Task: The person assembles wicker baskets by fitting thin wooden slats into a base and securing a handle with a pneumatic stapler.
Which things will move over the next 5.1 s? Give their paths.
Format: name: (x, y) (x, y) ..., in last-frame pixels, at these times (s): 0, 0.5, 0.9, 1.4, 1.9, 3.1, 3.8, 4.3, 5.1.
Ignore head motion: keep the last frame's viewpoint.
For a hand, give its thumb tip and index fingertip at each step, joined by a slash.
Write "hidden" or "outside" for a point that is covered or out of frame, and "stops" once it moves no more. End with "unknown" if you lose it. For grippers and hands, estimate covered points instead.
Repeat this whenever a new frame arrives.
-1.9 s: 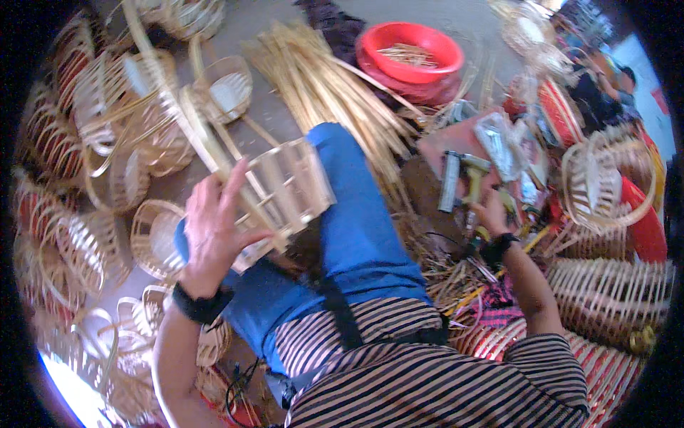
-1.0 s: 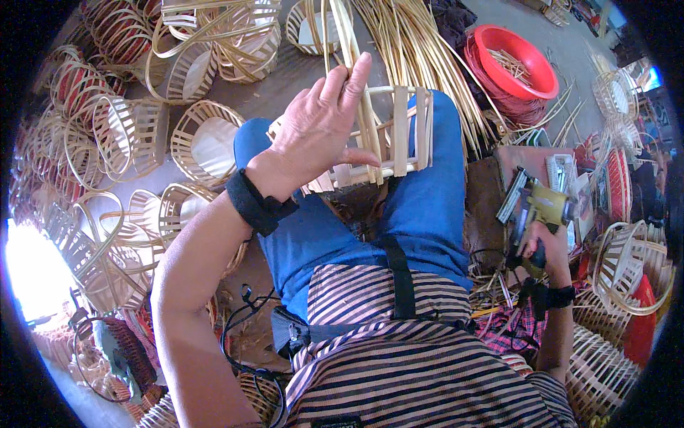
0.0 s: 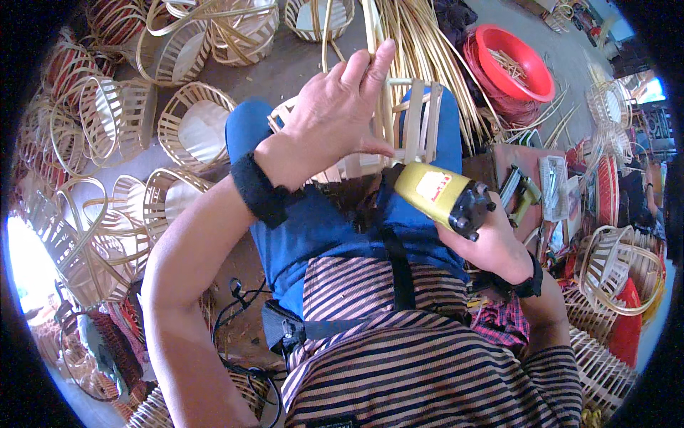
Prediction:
oval slatted wicker basket: (376, 131) (370, 142) (369, 145) (330, 130) (307, 136) (430, 56) (435, 57) (378, 102) (357, 136)
yellow pneumatic nailer with black cap: (438, 199) (463, 138) (456, 143) (515, 212) (536, 239) stops
olive-green pneumatic stapler: (519, 193) (519, 193) (519, 193) (519, 193) (519, 193) (439, 104) (450, 97) (511, 182) (541, 185)
long wicker handle strip: (374, 43) (380, 32) (386, 30) (262, 4) outside (202, 52) (202, 43) outside outside
left hand: (394, 139)/(391, 32) (391, 21)/(409, 42) (398, 30)/(415, 49) outside outside (339, 6)/outside (339, 4)/outside outside (432, 11)/outside
right hand: (445, 219)/(440, 193) (462, 165)/(459, 133) (453, 171)/(451, 142) (522, 224)/(539, 207) (515, 218)/(535, 216) (414, 129)/(406, 117) (433, 115)/(424, 94) (522, 176)/(519, 174) (415, 30)/(417, 26)

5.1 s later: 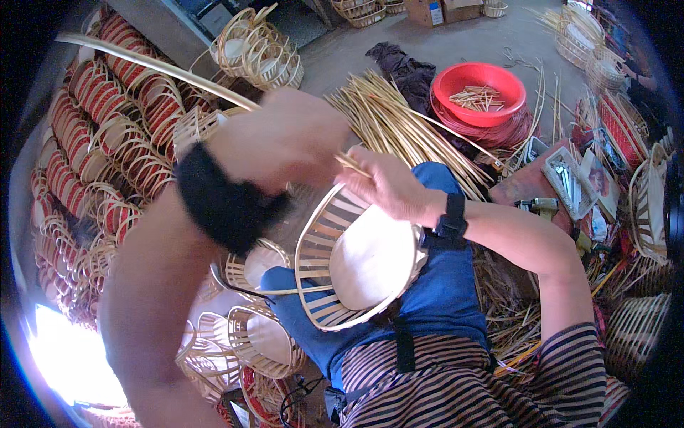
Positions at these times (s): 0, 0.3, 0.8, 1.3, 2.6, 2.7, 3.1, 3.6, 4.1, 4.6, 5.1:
oval slatted wicker basket: (361, 255) (361, 251) (361, 255) (364, 255) (351, 263) (351, 263) (351, 264) (351, 265) stops
olive-green pneumatic stapler: (538, 208) (538, 208) (538, 208) hidden (540, 219) (541, 222) (536, 209) (443, 206) (436, 207) (416, 225) (393, 226)
long wicker handle strip: (251, 105) (230, 168) (264, 191) (303, 173) (279, 195) (279, 196) (282, 200) (296, 191) (299, 191) (306, 183) (314, 181)
left hand: (343, 155)/(327, 134) (237, 168)/(218, 168) (267, 191)/(260, 168) (312, 171)/(305, 144) (257, 215)/(257, 186) (261, 214)/(260, 184) (276, 210)/(275, 180) (291, 200)/(290, 172) (295, 202)/(291, 172) (303, 192)/(301, 165) (308, 184)/(311, 164)
right hand: (350, 168)/(359, 155) (350, 169)/(366, 169) (361, 170)/(373, 167) (331, 176)/(344, 139) (537, 206)/(549, 194) (550, 228)/(560, 221) (540, 201)/(544, 201) (445, 220)/(438, 209) (433, 221)/(424, 201) (414, 254)/(403, 224) (387, 257)/(382, 240)

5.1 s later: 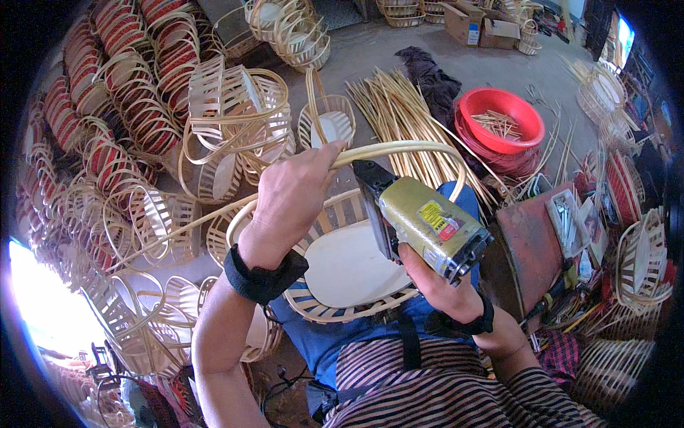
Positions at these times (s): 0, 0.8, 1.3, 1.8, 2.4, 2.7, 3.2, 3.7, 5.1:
oval slatted wicker basket: (351, 258) (359, 250) (349, 256) (353, 256) (343, 272) (355, 265) (350, 273) (353, 270) (374, 254)
olive-green pneumatic stapler: (420, 221) (452, 175) (415, 209) (367, 237) (368, 269) (368, 269) (368, 269) (368, 269) (397, 218)
long wicker handle strip: (342, 157) (289, 156) (305, 165) (313, 140) (266, 180) (262, 194) (267, 220) (283, 209) (350, 108)
left hand: (337, 158)/(346, 138) (280, 171)/(275, 149) (310, 169)/(296, 137) (309, 151)/(301, 126) (277, 181)/(271, 171) (263, 205)/(260, 179) (273, 226)/(284, 217) (299, 249)/(299, 242) (322, 197)/(327, 199)
right hand: (405, 252)/(404, 234) (437, 199)/(438, 177) (403, 248)/(402, 227) (393, 241)/(371, 216) (283, 235)/(249, 150) (272, 193)/(286, 163) (290, 226)/(270, 180) (298, 205)/(291, 174) (416, 226)/(409, 214)

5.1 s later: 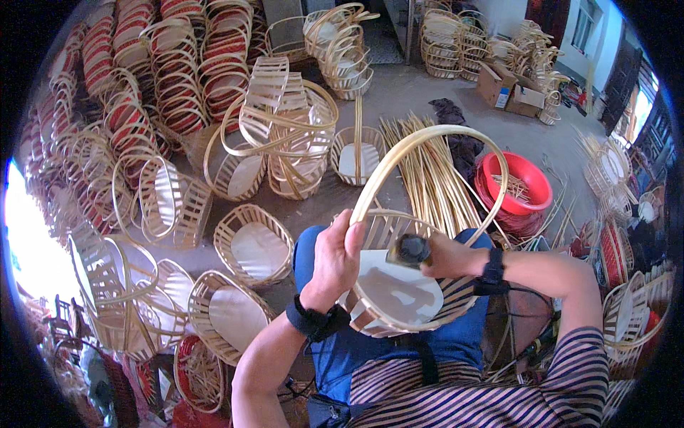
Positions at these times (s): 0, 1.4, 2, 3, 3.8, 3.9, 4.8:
oval slatted wicker basket: (404, 276) (395, 278) (378, 252) (323, 300) (385, 278) (383, 278) (390, 271)
olive-green pneumatic stapler: (413, 251) (449, 267) (529, 278) (531, 292) stops
long wicker handle strip: (411, 140) (418, 135) (363, 70) (292, 158) (340, 152) (346, 153) (355, 156)
long thin wicker strip: hidden hidden hidden hidden (450, 266) (426, 234) (360, 216)
left hand: (368, 214)/(367, 218) (385, 199)/(374, 209) (304, 207)/(307, 233) (258, 269)/(265, 284) (366, 261)/(375, 232) (372, 253)/(381, 229) (360, 166)/(380, 184)
right hand: (429, 261)/(423, 249) (460, 282)/(460, 213) (534, 267)/(533, 269) (439, 315)/(441, 308) (465, 330)/(459, 329) (436, 343)/(432, 341) (386, 304)/(396, 306)

